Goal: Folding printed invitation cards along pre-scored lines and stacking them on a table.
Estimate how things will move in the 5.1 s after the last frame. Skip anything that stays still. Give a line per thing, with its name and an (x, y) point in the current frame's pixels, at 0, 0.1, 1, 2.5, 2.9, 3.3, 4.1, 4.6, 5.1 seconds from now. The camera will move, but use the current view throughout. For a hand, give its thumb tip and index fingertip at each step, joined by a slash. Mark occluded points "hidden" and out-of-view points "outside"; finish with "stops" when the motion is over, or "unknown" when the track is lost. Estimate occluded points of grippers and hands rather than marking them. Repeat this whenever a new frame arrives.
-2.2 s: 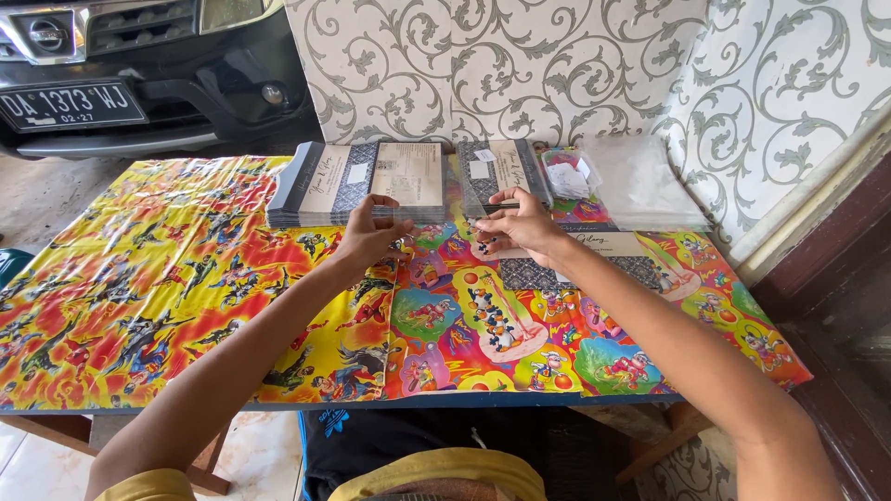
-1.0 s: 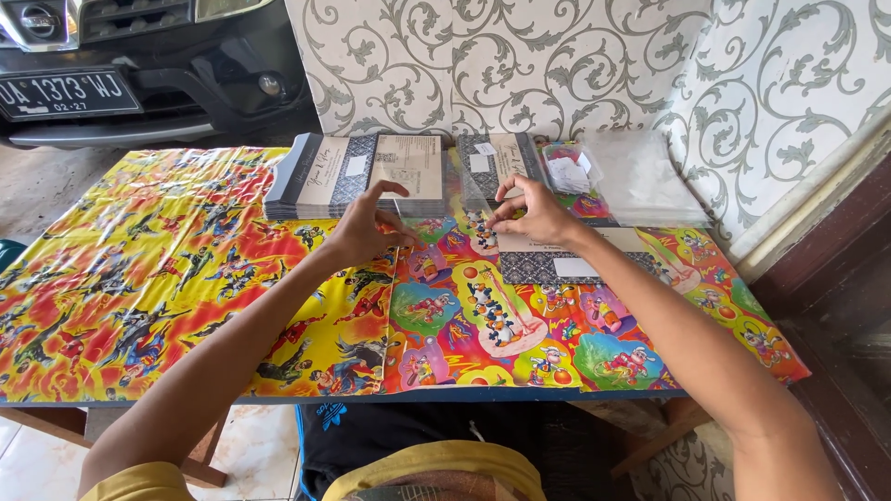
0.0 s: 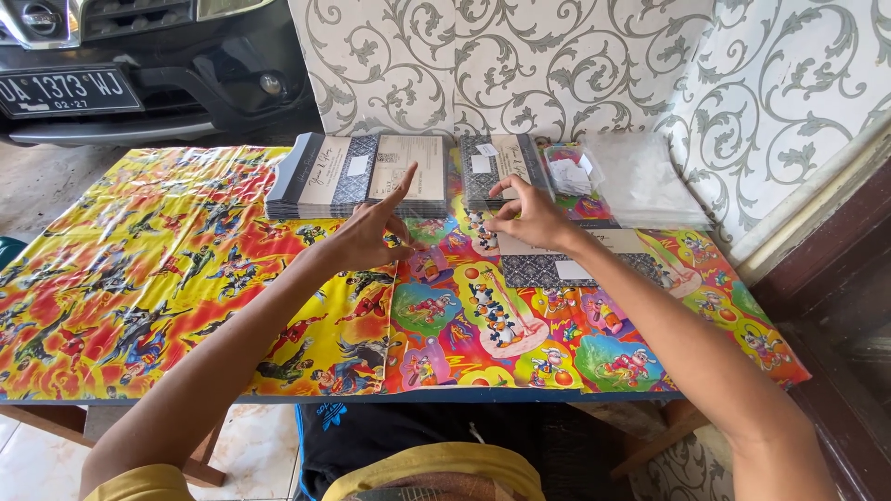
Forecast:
left hand: (413, 254)/(421, 168) (416, 254)/(417, 165) (421, 228)/(402, 158) (433, 238)/(422, 162) (431, 255)/(425, 173) (434, 250)/(428, 175) (425, 248)/(421, 180) (425, 249)/(421, 185) (414, 226)/(417, 190)

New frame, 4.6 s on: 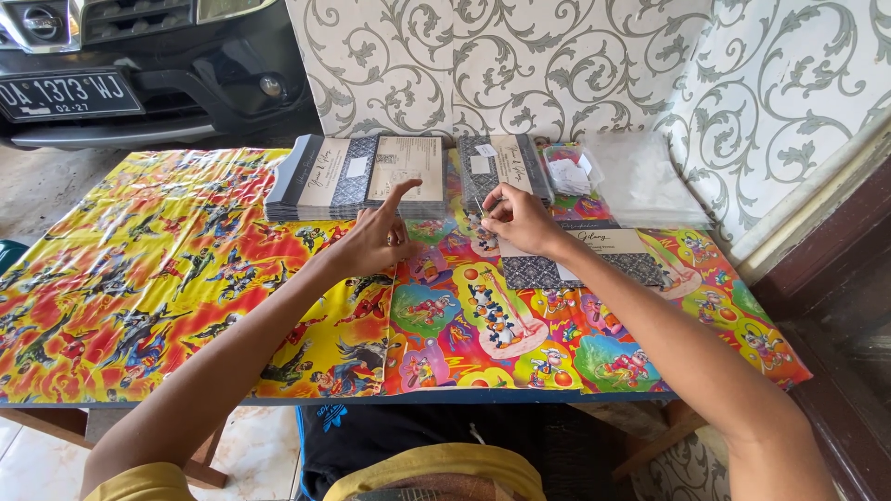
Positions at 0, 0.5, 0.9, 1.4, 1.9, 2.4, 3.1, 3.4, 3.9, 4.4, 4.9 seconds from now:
beige and navy invitation card: (581, 259) (581, 259) (581, 259) (581, 259) (576, 256) (583, 261) (537, 233) (537, 242) stops
left hand: (424, 250)/(421, 185) (413, 227)/(417, 191) (413, 232)/(410, 223) (428, 241)/(432, 226) (426, 237)/(431, 228) (427, 239)/(433, 228) (429, 242)/(431, 230) (431, 242)/(432, 228) (431, 243)/(431, 230) stops
right hand: (487, 224)/(485, 207) (486, 221)/(484, 206) (491, 214)/(491, 204) (534, 222)/(529, 222) (555, 248)/(539, 231) (561, 236)/(554, 228) (525, 189)/(507, 193) (523, 198)/(507, 200) (509, 211)/(502, 211) (507, 212)/(499, 213) (511, 204)/(506, 205)

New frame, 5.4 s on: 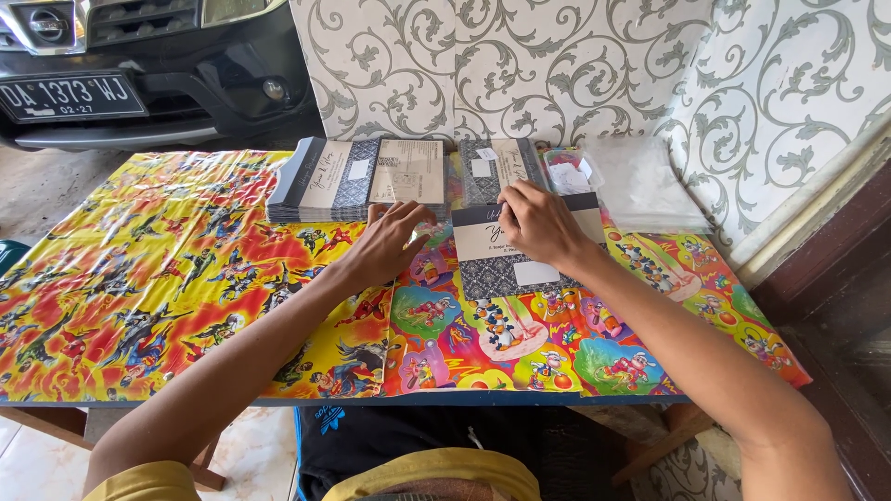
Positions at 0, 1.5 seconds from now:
beige and navy invitation card: (529, 246) (503, 234)
left hand: (427, 237)/(433, 226) (443, 224)/(440, 239)
right hand: (505, 207)/(501, 209) (513, 181)/(517, 196)

